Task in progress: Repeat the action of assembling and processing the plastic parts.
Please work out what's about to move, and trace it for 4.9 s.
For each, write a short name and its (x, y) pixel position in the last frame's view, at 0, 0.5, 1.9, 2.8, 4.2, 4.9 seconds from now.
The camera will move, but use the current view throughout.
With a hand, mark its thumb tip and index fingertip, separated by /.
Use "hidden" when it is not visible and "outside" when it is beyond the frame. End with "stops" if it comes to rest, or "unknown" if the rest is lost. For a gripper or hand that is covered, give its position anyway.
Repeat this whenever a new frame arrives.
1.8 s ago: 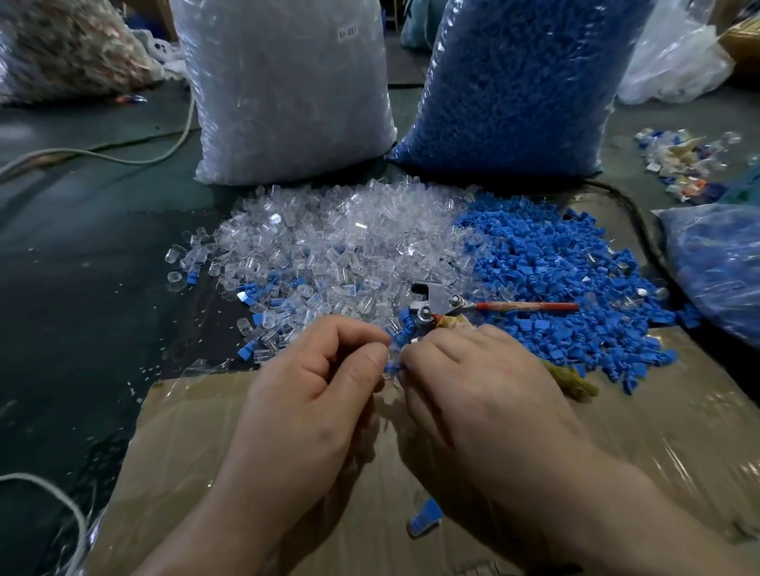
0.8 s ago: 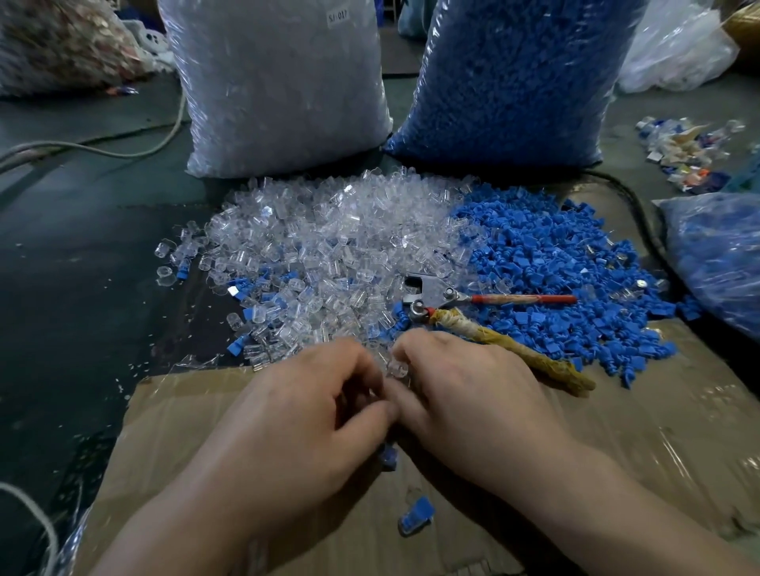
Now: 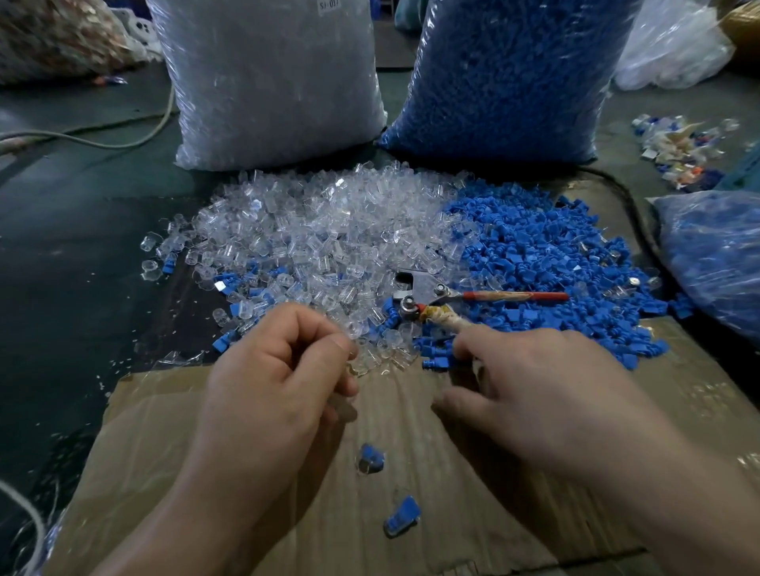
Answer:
pliers with red and yellow handles: (451, 312) (451, 312) (451, 312) (445, 312) (426, 346) (436, 311)
blue and clear plastic part: (353, 350) (379, 357) (375, 342) (348, 330) (346, 321) (370, 344)
left hand: (343, 342)/(350, 354) (374, 355)/(378, 357) (384, 352)/(376, 353) (349, 344)/(341, 330) (341, 344)/(340, 331) (360, 345)/(364, 341)
right hand: (422, 385)/(454, 354) (404, 358)/(426, 364) (395, 341)/(376, 323) (455, 342)/(474, 262) (451, 382)/(434, 333) (430, 331)/(452, 283)

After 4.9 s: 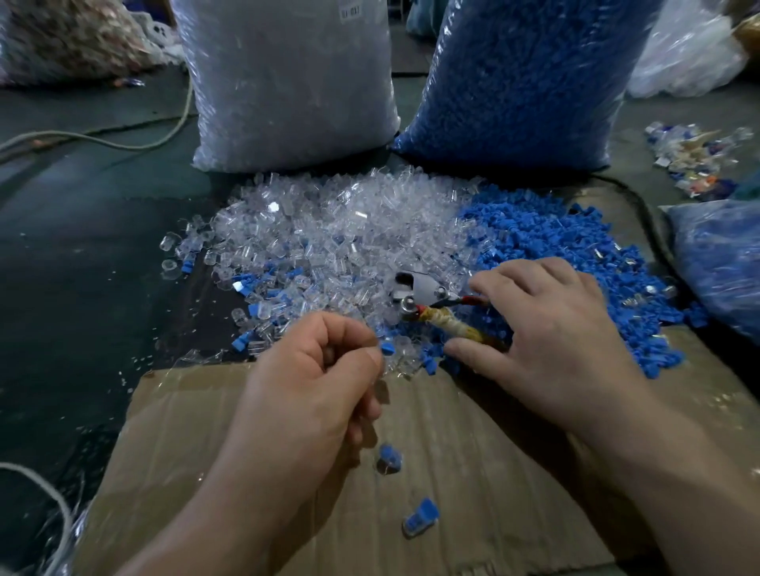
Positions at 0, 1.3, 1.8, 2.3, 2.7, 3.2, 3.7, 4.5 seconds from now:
blue and clear plastic part: (387, 348) (396, 421) (394, 443) stops
blue and clear plastic part: hidden hidden hidden (398, 360) (386, 339) (397, 354) (396, 350) (397, 345)
left hand: (376, 348)/(381, 345) (412, 429)/(399, 415) (405, 394)/(396, 365) (418, 368)/(415, 342) (397, 357)/(386, 322) (398, 367)/(394, 348) (395, 361)/(396, 349) (393, 356)/(391, 344)
right hand: (445, 336)/(466, 288) (398, 390)/(424, 371) (402, 371)/(428, 376) (405, 344)/(396, 382) (437, 376)/(449, 362) (407, 378)/(424, 373) (412, 371)/(416, 358) (398, 358)/(407, 344)

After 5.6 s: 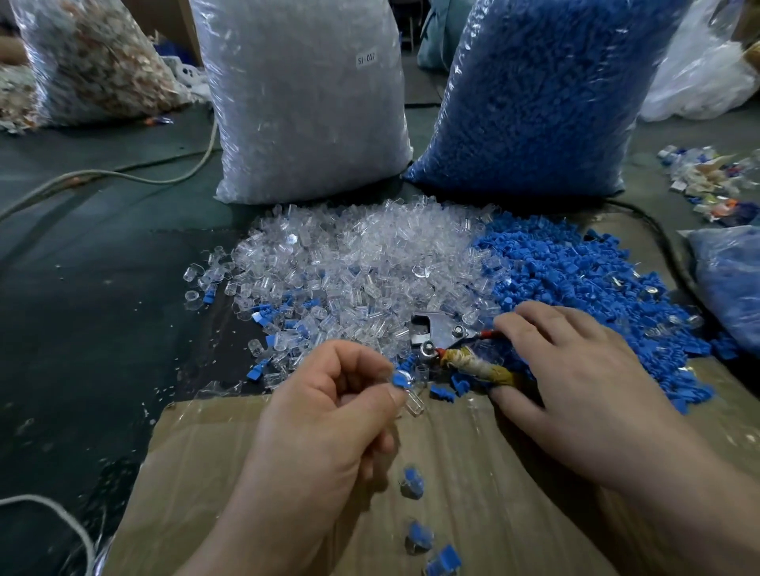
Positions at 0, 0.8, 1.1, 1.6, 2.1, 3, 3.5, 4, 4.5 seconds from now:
pliers with red and yellow handles: (468, 355) (477, 308) (445, 372) (452, 378) (457, 384) (450, 349) (465, 350) stops
blue and clear plastic part: (400, 380) (387, 372) (374, 367) (375, 361) (380, 363) (392, 380) (403, 383) (396, 471) (388, 487)
left hand: (398, 393)/(392, 384) (393, 388)/(382, 371) (387, 379)/(377, 359) (380, 381)/(374, 358) (382, 380)/(381, 360) (385, 384)/(389, 374) (396, 372)/(391, 404) (394, 456)/(384, 443) (412, 419)/(400, 373)
right hand: (482, 380)/(489, 299) (489, 349)/(499, 296) (470, 406)/(456, 339) (478, 414)/(458, 343) (478, 417)/(455, 342) (443, 367)/(459, 322) (424, 393)/(416, 390) (427, 425)/(456, 434) (395, 412)/(415, 410)

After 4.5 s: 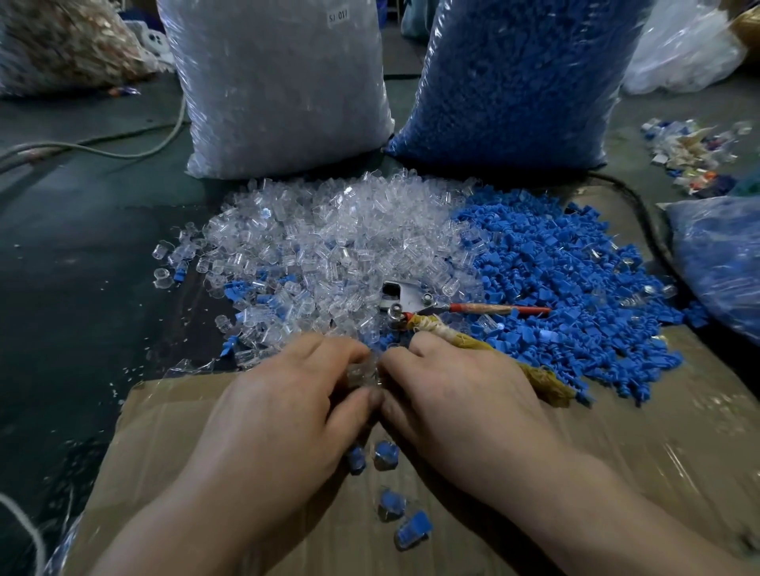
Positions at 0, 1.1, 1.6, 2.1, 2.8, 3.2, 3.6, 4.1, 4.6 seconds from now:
blue and clear plastic part: hidden (370, 382) (382, 386) (374, 371) (381, 358) (385, 355) (378, 372) (359, 342) (363, 347)
left hand: (383, 390)/(373, 346) (368, 376)/(369, 382) (372, 395)/(380, 387) (362, 371)/(373, 363) (375, 366)/(376, 358) (385, 373)/(391, 346) (392, 383)/(396, 361) (362, 353)/(359, 339) (359, 353)/(358, 341)
right hand: (367, 384)/(390, 383) (427, 385)/(463, 383) (388, 378)/(399, 361) (408, 387)/(402, 377) (394, 369)/(380, 366) (396, 368)/(377, 330) (387, 381)/(363, 345) (436, 362)/(462, 276) (439, 373)/(448, 291)

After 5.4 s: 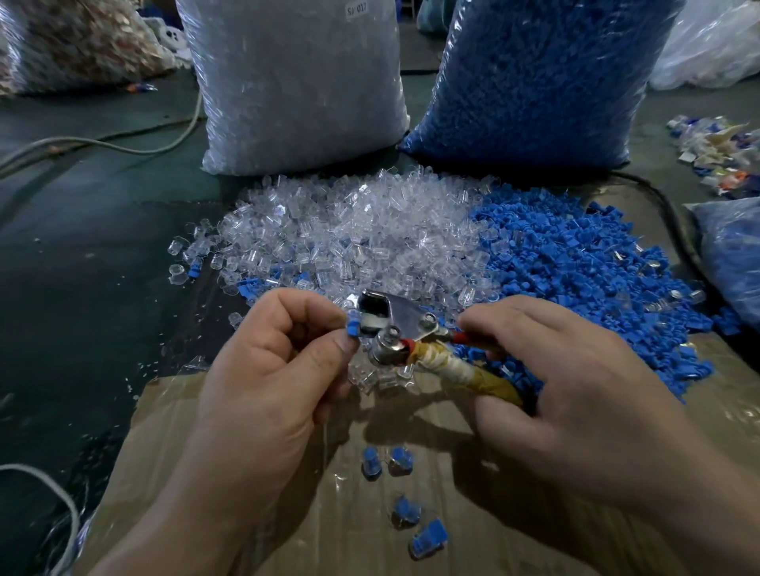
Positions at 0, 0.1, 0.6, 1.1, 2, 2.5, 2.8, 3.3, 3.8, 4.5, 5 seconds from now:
pliers with red and yellow handles: (439, 353) (442, 355) (435, 359) (443, 364) (446, 320) stops
blue and clear plastic part: (353, 324) (354, 326) (352, 330) (358, 335) (393, 365) (401, 370) (410, 389) (391, 538) stops
left hand: (349, 343)/(348, 326) (348, 347)/(346, 328) (357, 346)/(349, 335) (354, 354)/(356, 341) (387, 360)/(392, 365) (397, 358)/(391, 385) (403, 384)/(400, 381) (425, 466)/(413, 448) (404, 400)/(393, 363) (414, 393)/(406, 361) (400, 377)/(382, 388)
right hand: (468, 393)/(450, 325) (470, 393)/(451, 326) (456, 401)/(435, 330) (470, 406)/(443, 350) (397, 370)/(418, 380) (400, 377)/(420, 402) (424, 388)/(450, 436) (412, 449)/(426, 438) (389, 379)/(403, 368) (402, 358)/(400, 375) (393, 385)/(405, 369)

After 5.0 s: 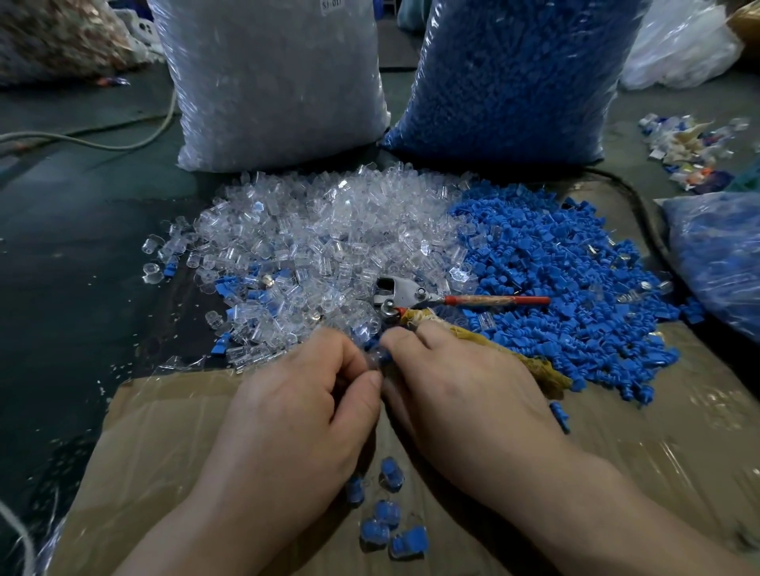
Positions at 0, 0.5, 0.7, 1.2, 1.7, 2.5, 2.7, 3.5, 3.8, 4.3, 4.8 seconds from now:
pliers with red and yellow handles: (427, 314) (427, 314) (427, 314) (427, 314) (427, 314) (427, 314) (427, 314) (445, 275) (424, 338) (421, 354) (431, 330)
blue and clear plastic part: (373, 362) (373, 362) (379, 361) (379, 366) (351, 333) (379, 360) (371, 352) (346, 332) (340, 327) (340, 341) (326, 327)
left hand: (382, 371)/(364, 383) (385, 376)/(368, 380) (381, 380)/(366, 383) (391, 393)/(371, 385) (342, 337)/(343, 341) (396, 379)/(383, 358) (398, 376)/(366, 344) (352, 350)/(343, 331) (340, 336)/(338, 328) (332, 353)/(339, 336) (319, 338)/(327, 331)
right hand: (376, 380)/(388, 363) (376, 365)/(405, 367) (376, 367)/(393, 363) (374, 370)/(385, 368) (400, 352)/(398, 335) (391, 363)/(376, 348) (411, 366)/(419, 267) (459, 321)/(469, 255) (459, 369)/(442, 309) (456, 393)/(432, 318) (456, 366)/(454, 303)

